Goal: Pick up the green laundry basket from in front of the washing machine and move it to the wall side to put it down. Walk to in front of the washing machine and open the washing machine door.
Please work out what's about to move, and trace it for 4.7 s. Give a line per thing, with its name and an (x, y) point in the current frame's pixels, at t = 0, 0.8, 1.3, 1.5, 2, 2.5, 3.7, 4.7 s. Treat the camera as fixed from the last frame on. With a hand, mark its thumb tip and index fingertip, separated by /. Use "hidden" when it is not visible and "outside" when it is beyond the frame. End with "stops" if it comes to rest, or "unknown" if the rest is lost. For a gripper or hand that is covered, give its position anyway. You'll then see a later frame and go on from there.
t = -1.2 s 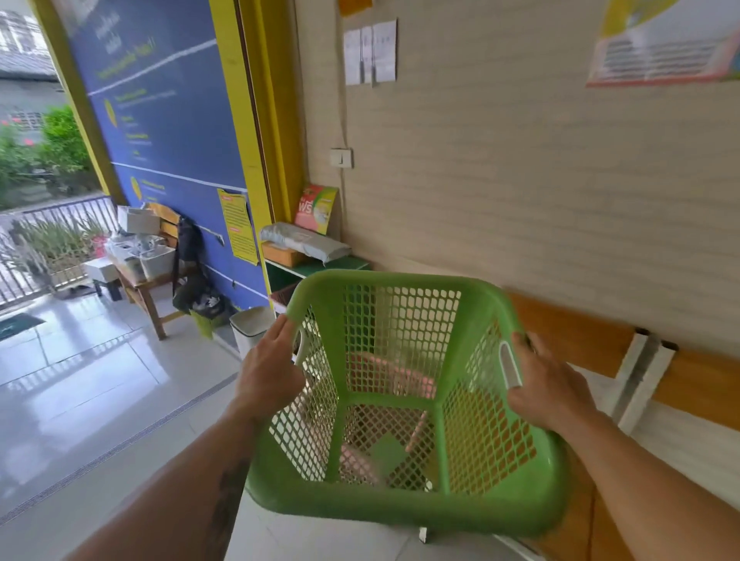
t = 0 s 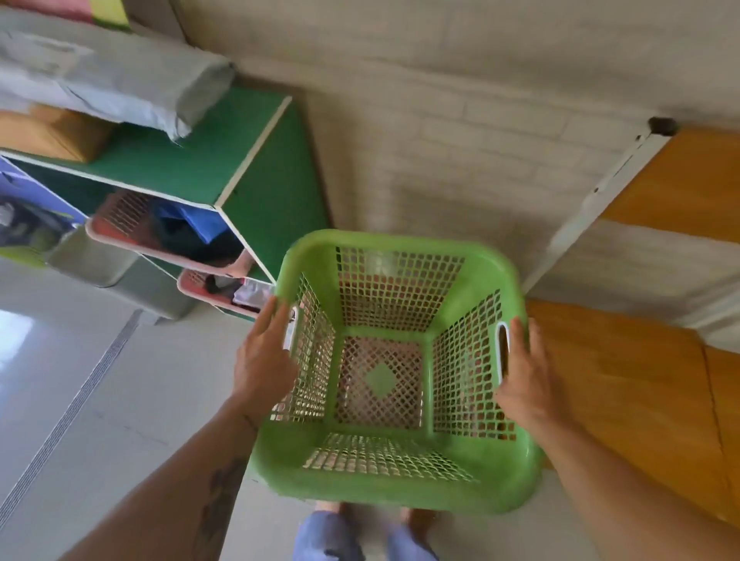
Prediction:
green plastic laundry basket: (395, 370) (379, 380) (379, 380) hidden hidden hidden hidden hidden
left hand: (271, 359)/(288, 296) (312, 334)/(323, 322) outside outside unknown
right hand: (502, 385)/(521, 315) (476, 383)/(511, 347) outside unknown

